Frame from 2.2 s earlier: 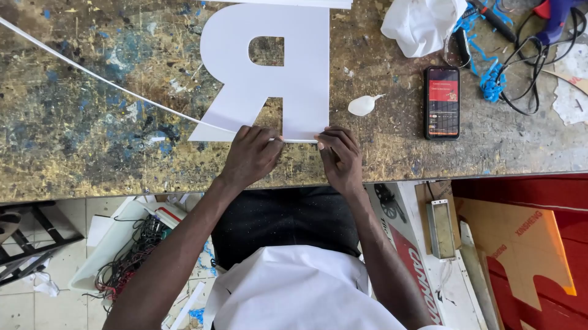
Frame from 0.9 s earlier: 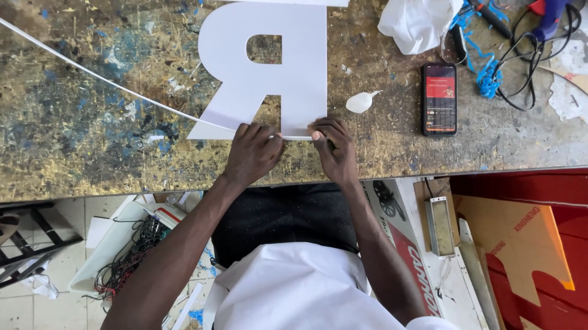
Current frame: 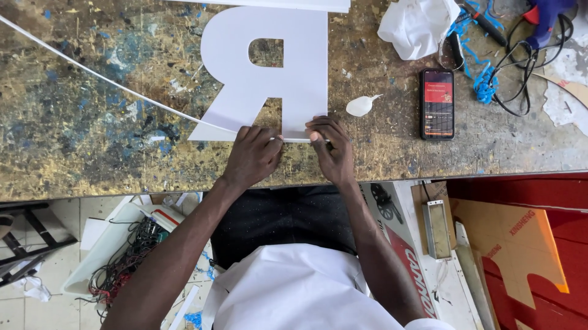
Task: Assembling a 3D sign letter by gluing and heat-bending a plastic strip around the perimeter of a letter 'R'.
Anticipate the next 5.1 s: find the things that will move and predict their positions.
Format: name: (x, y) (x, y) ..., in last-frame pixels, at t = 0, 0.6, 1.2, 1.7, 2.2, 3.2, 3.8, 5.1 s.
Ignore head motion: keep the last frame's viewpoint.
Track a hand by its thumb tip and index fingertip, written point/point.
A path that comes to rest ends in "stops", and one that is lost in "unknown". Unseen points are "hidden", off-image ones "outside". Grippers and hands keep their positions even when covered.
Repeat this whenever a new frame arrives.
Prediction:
long flexible white plastic strip: (138, 94) (131, 93) (132, 98) (142, 104) (67, 61) stops
black corded heating tongs: hidden hidden hidden hidden outside outside outside (233, 28)
left hand: (281, 145)/(277, 147) (281, 143)/(277, 147) (280, 145)/(279, 145) (258, 143)/(268, 130) (239, 83)/(243, 66) outside (169, 4)/outside (189, 79)/(183, 91)
right hand: (313, 132)/(306, 134) (318, 128)/(311, 129) (294, 134)/(289, 134) (291, 127)/(286, 129) (246, 99)/(236, 87) (189, 11)/outside (206, 66)/outside (268, 26)/outside

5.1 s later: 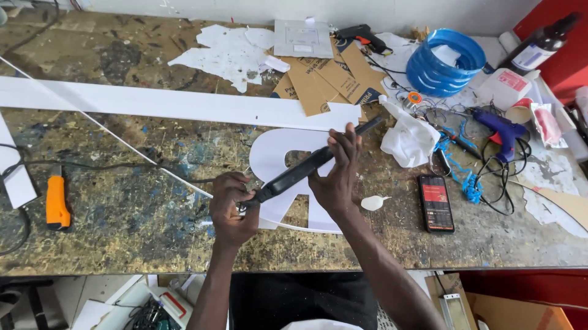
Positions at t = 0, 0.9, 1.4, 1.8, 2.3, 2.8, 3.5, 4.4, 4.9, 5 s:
long flexible white plastic strip: (147, 159) (147, 159) (147, 159) (147, 159) (147, 159) (147, 159) (147, 159) (147, 159) (147, 159) (163, 166)
black corded heating tongs: (303, 170) (291, 155) (300, 154) (300, 164) (292, 177) (299, 172) (300, 188) (395, 145) (353, 165) (353, 169)
left hand: (258, 188)/(253, 196) (259, 130)/(256, 103) (281, 159)/(279, 138) (285, 162)/(288, 142) (282, 168)/(289, 149) (303, 171)/(279, 143) (257, 142)/(288, 148) (280, 176)/(287, 164) (288, 220)/(296, 204) (294, 233)/(296, 217)
right hand: (309, 155)/(329, 139) (291, 190)/(284, 157) (315, 173)/(292, 165) (324, 173)/(288, 174) (305, 177)/(277, 196) (306, 185)/(286, 185) (313, 217)/(291, 211) (395, 151)/(386, 136) (345, 184)/(342, 166) (337, 199)/(336, 174)

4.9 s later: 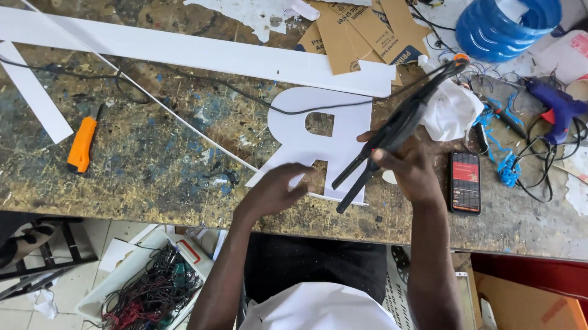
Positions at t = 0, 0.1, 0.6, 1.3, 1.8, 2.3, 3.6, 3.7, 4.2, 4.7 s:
long flexible white plastic strip: (179, 119) (178, 120) (193, 135) (209, 139) (211, 134) (211, 132) (201, 133) stops
black corded heating tongs: (393, 133) (395, 137) (404, 179) (397, 183) (415, 181) (409, 179) stops
left hand: (308, 187)/(317, 170) (312, 200)/(316, 183) (323, 198)/(325, 193) (337, 194)/(333, 179) (333, 188)/(329, 175) (343, 188)/(339, 175) (327, 200)/(330, 181) (340, 209)/(344, 186) (341, 208)/(347, 190) (353, 209)/(357, 190)
right hand: (375, 153)/(373, 133) (364, 168)/(366, 142) (367, 200)/(381, 173) (360, 204)/(378, 173) (376, 204)/(397, 169) (371, 202)/(392, 169) (372, 197)/(397, 162) (369, 196)/(395, 163) stops

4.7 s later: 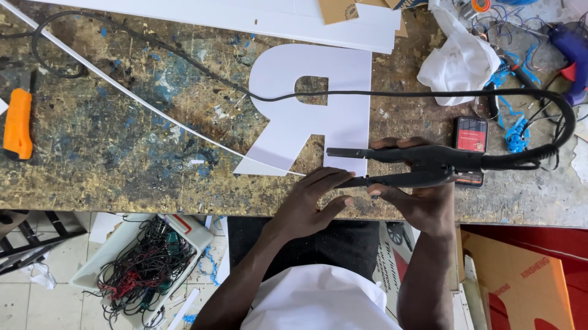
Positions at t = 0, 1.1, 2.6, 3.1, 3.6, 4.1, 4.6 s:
long flexible white plastic strip: (161, 114) (189, 134) (204, 132) (203, 136) (154, 93) stops
black corded heating tongs: (418, 166) (389, 185) (375, 193) (380, 190) (409, 181) (400, 115) (407, 119)
stack of long white plastic strips: (221, 14) (221, 14) (221, 14) (221, 14) (221, 14) outside outside
left hand: (350, 198)/(355, 175) (318, 184)/(323, 178) (318, 176)/(333, 154) (310, 172)/(322, 167) (313, 145)/(316, 141) (294, 38)/(295, 41) (303, 0)/(302, 9)
right hand: (366, 188)/(398, 148) (351, 197)/(375, 168) (346, 205)/(369, 174) (348, 200)/(374, 168) (375, 198)/(410, 156) (367, 129)/(405, 88) (375, 129)/(405, 90)

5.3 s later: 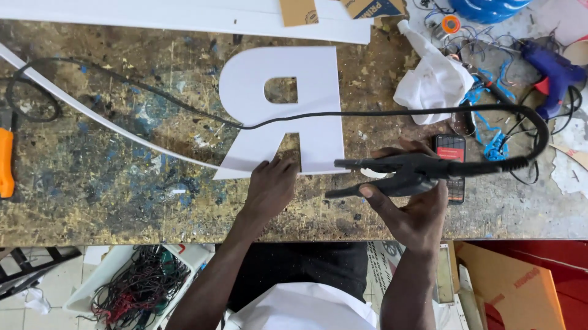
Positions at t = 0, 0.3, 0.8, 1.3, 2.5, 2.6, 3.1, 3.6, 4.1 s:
long flexible white plastic strip: (138, 140) (153, 134) (156, 132) (161, 131) (165, 132) (164, 131) (165, 130) (165, 130) (151, 124)
black corded heating tongs: (402, 174) (385, 172) (342, 175) (334, 168) (330, 166) (329, 167) (332, 171) (332, 171) (332, 177)
left hand: (293, 175)/(298, 172) (304, 171)/(301, 166) (292, 174)/(299, 162) (295, 167)/(302, 153) (296, 172)/(305, 142) (297, 171)/(304, 141) (297, 168)/(305, 140) (294, 168)/(308, 141) (321, 186)/(304, 163)
right hand: (359, 188)/(398, 145) (336, 192)/(369, 150) (318, 195)/(335, 152) (311, 186)/(326, 146) (304, 184)/(320, 144) (304, 186)/(320, 145) (306, 189)/(322, 147) (306, 190)/(321, 148) (308, 208)/(324, 153)

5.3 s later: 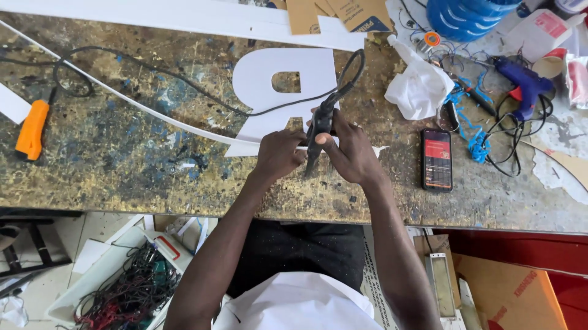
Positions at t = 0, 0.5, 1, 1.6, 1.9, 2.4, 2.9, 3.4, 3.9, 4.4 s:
white letter R cutout: (290, 105) (290, 105) (290, 105) (290, 105) (290, 105) (290, 105) (290, 105) (283, 118) (277, 140) (272, 143)
long flexible white plastic strip: (152, 111) (150, 111) (152, 104) (153, 100) (159, 95) (171, 82) (173, 81) (173, 93) (155, 115) (144, 102)
black corded heating tongs: (320, 128) (319, 129) (318, 131) (318, 131) (320, 131) (319, 130) (320, 130) (327, 139) (301, 111) (279, 91)
left hand: (304, 152)/(307, 143) (303, 151)/(307, 134) (305, 150)/(310, 127) (304, 151)/(309, 126) (306, 150)/(313, 121) (291, 151)/(299, 127) (289, 145)/(290, 130) (282, 157)/(279, 147) (256, 170)/(262, 149) (249, 151)/(248, 146)
right hand: (318, 134)/(318, 115) (314, 133)/(315, 118) (317, 135)/(313, 124) (317, 136)/(317, 122) (317, 134)/(317, 125) (319, 136)/(319, 123) (319, 136)/(320, 129) (326, 145)/(317, 136) (303, 137)/(302, 101) (283, 127)/(279, 100)

